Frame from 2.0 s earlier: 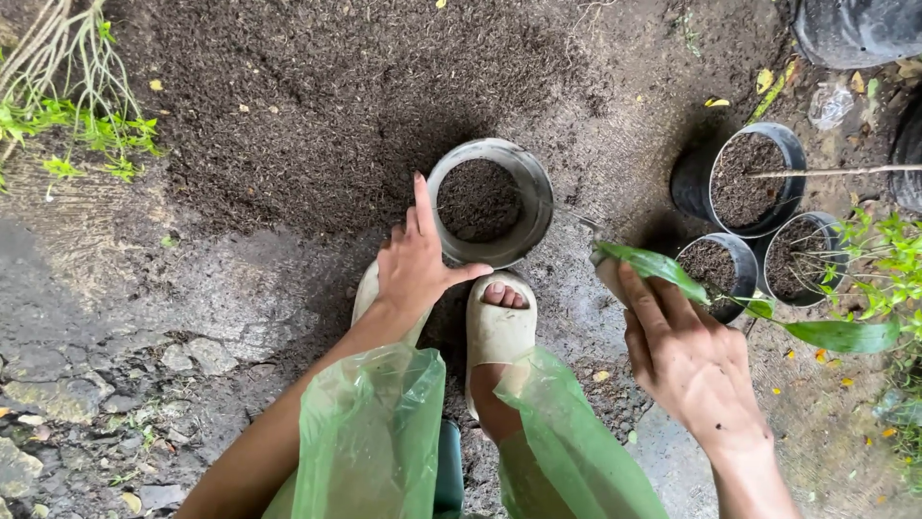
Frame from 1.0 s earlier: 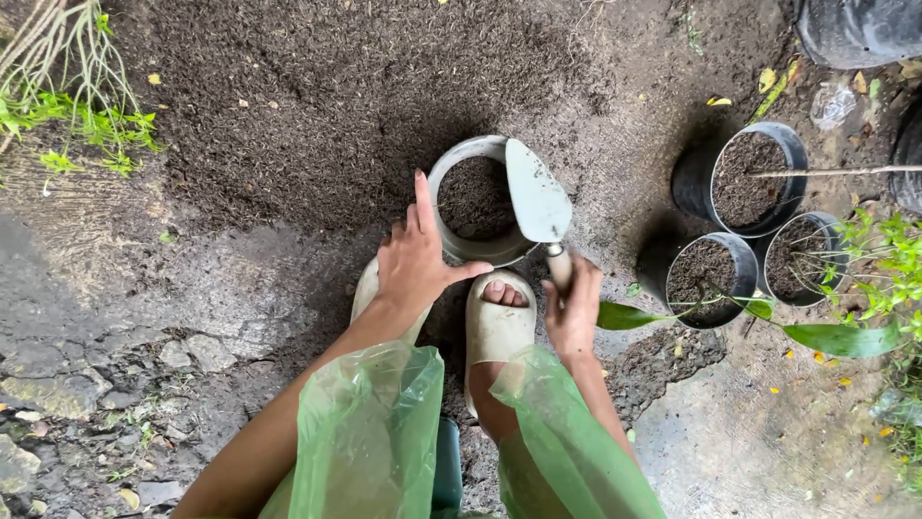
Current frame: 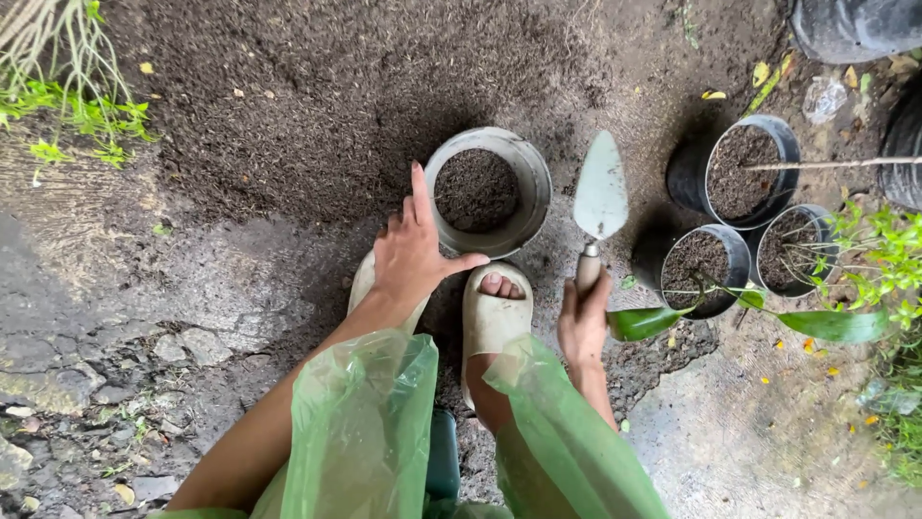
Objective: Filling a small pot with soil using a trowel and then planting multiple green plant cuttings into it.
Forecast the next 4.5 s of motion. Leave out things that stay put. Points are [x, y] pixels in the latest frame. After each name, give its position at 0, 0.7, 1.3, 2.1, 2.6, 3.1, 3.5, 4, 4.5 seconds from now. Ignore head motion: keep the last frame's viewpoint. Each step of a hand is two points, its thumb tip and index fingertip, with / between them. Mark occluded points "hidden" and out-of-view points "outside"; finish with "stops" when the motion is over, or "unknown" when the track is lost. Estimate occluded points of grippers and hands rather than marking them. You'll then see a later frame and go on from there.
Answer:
metal trowel with wooden handle: [596, 219] [577, 263] [566, 235] [548, 225] [550, 226] [595, 245] [562, 264] [563, 240] [552, 219]
right hand: [571, 280]/[591, 261] [587, 339]/[594, 285] [589, 314]/[569, 292] [542, 297]/[574, 277] [562, 303]/[591, 286] [586, 320]/[562, 309] [598, 319]/[557, 322] [582, 329]/[606, 287] [579, 276]/[608, 273]

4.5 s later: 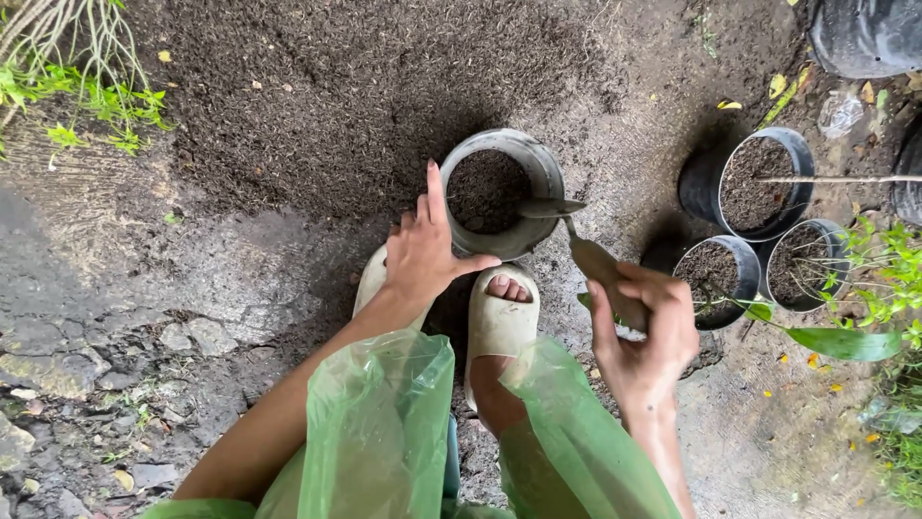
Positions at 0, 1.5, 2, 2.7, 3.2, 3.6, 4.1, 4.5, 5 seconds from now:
metal trowel with wooden handle: [568, 223] [601, 222] [576, 193] [653, 181] hidden hidden hidden hidden hidden
left hand: [500, 257]/[429, 164] [500, 253]/[429, 155] [505, 246]/[434, 149] [310, 212]/[215, 100] unknown
right hand: [593, 282]/[623, 280] [629, 324]/[613, 306] [565, 282]/[592, 272] [853, 293]/[892, 277] unknown

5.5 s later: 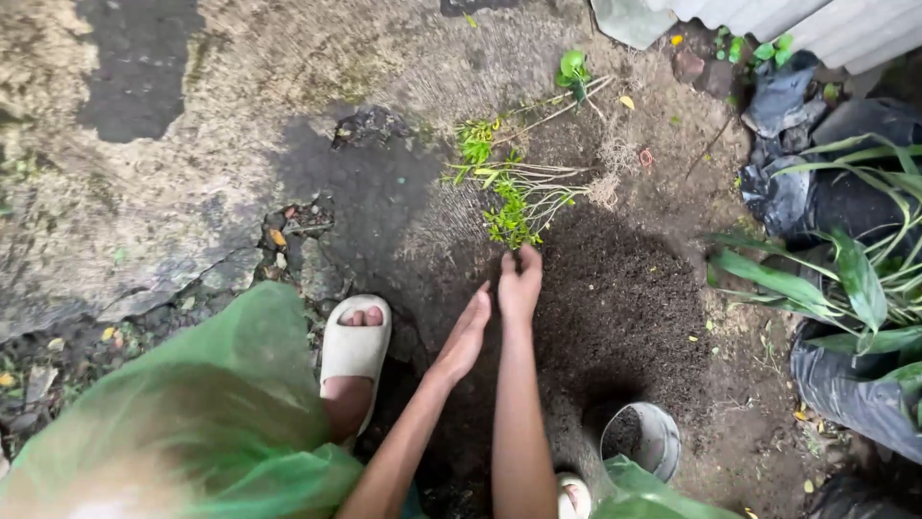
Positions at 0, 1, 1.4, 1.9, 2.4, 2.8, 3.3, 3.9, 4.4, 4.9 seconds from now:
bushy small-leaved cutting with roots: [530, 209] [520, 226] [492, 238] [509, 251] stops
branched long-leaved cutting: [511, 173] [502, 180] [476, 205] [491, 195] [664, 150] [689, 178] [693, 240] [713, 315] [668, 294] [763, 396]
cutting with yellow-green leaf tuft: [497, 134] [497, 134] [497, 134] [497, 134] [497, 134] [505, 154] [517, 114] [722, 79] [740, 191] [767, 306]
left hand: [481, 290]/[487, 281] [473, 301]/[483, 296] [467, 244]/[461, 241] [481, 255]/[485, 249] [479, 188]/[478, 181] [490, 195]/[478, 187] [518, 129]/[514, 128] [613, 128]/[612, 114] [664, 265]/[688, 261] [559, 257]/[546, 227]
right hand: [505, 253]/[525, 243] [542, 219]/[539, 204] [511, 220]/[504, 210] [502, 213]/[492, 209] [603, 176]/[606, 167] [628, 198]/[630, 197] [650, 221]/[651, 230] [630, 254]/[635, 259] [589, 228]/[635, 208] [670, 240]/[675, 238]

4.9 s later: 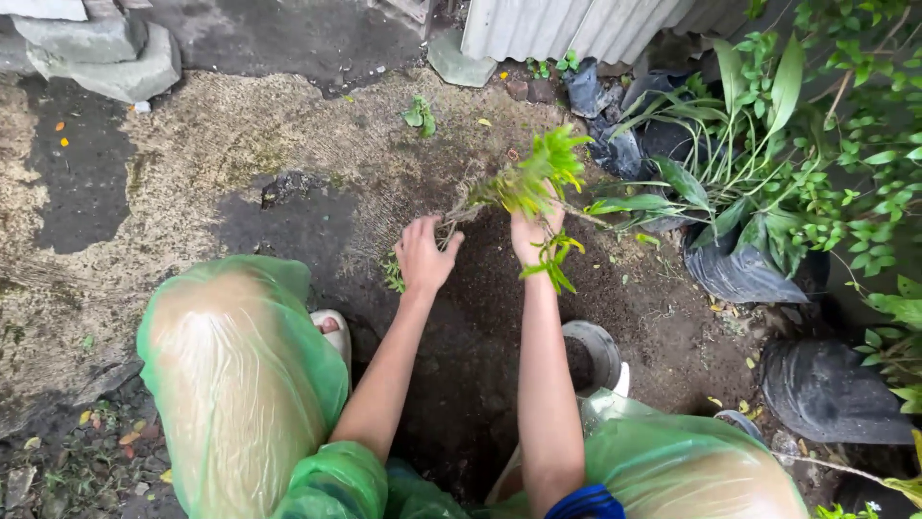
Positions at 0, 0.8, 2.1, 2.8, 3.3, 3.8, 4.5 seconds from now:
bushy small-leaved cutting with roots: [411, 259] [455, 271] [428, 220] stops
branched long-leaved cutting: [562, 231] [573, 270] [714, 284] [739, 321] [783, 403] [709, 411] [634, 384]
cutting with yellow-green leaf tuft: [533, 176] [568, 211] [683, 181] [750, 250] [796, 321] [736, 295] [688, 292]
left hand: [460, 237]/[440, 220] [485, 274]/[473, 253] [612, 226]/[620, 185] [641, 300]/[637, 285] [662, 319]/[668, 306] [632, 334]/[632, 332] [601, 337]/[603, 331]
right hand: [511, 181]/[515, 179] [550, 213]/[556, 214] [641, 222]/[646, 227] [667, 283]/[680, 281] [692, 343]/[698, 348] [637, 373]/[640, 366] [592, 375]/[601, 366]

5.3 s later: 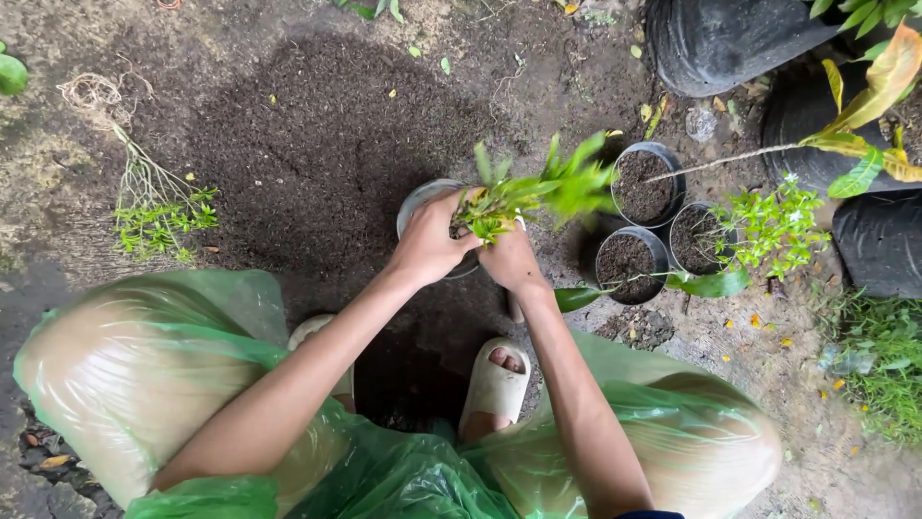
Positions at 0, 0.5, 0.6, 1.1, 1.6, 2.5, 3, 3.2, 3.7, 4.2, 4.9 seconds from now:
branched long-leaved cutting: [504, 209] [504, 199] [509, 203] [508, 214] [509, 221] [486, 240] [498, 237] [503, 234] [519, 229] [522, 229] [517, 190]
cutting with yellow-green leaf tuft: [547, 185] [546, 164] [542, 166] [500, 159] [519, 188] [506, 188] [523, 198] [529, 194] [546, 192] [549, 202] [547, 169]
left hand: [483, 237]/[481, 193] [474, 214]/[480, 196] [472, 215]/[481, 197] [459, 208]/[462, 195] [447, 225]/[462, 206] [467, 237]/[470, 206] [476, 242]/[489, 214] [477, 238]/[483, 214] [482, 236]/[484, 228] [482, 239]/[487, 233] [480, 221]/[468, 217]
right hand: [486, 231]/[489, 207] [480, 226]/[484, 214] [482, 226]/[486, 213] [481, 231]/[485, 221] [485, 234]/[485, 226] [483, 243]/[477, 228] [484, 252]/[485, 251] [489, 255]/[493, 259] [485, 253]/[500, 281] [477, 254]/[498, 271] [470, 262]/[478, 263]

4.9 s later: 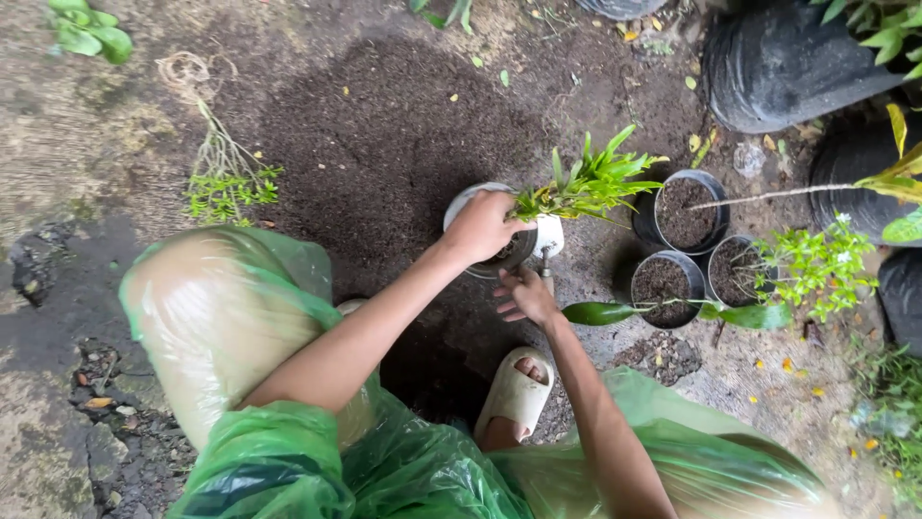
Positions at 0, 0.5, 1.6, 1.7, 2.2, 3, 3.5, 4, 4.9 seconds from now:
metal trowel with wooden handle: [547, 248] [543, 284] [557, 282] [549, 271] [551, 234] [532, 240] [540, 161] [489, 112] [503, 256]
small gray pot: [488, 231] [481, 249] [452, 277] [448, 276] [453, 270] [460, 290] [460, 302] stops
branched long-leaved cutting: [562, 202] [541, 189] [460, 194] [470, 197] [448, 201] [446, 238] [428, 258] [460, 279] [435, 233]
cutting with yellow-green leaf tuft: [594, 185] [573, 168] [476, 151] [490, 156] [466, 166] [464, 208] [451, 232] [481, 257] [452, 200]
left hand: [524, 227]/[512, 223] [515, 229]/[503, 221] [467, 238]/[464, 226] [467, 242]/[465, 232] [459, 246]/[453, 241] [461, 265]/[461, 265] [446, 265]/[450, 267] [458, 278]/[461, 274] [461, 272]/[451, 270]
right hand: [502, 271]/[507, 274] [505, 275]/[508, 269] [518, 248]/[523, 245] [526, 247]/[539, 242] [546, 271]/[569, 256] [538, 280]/[560, 263] [544, 254]/[561, 245] [511, 239]/[521, 220] [542, 292]/[547, 263]

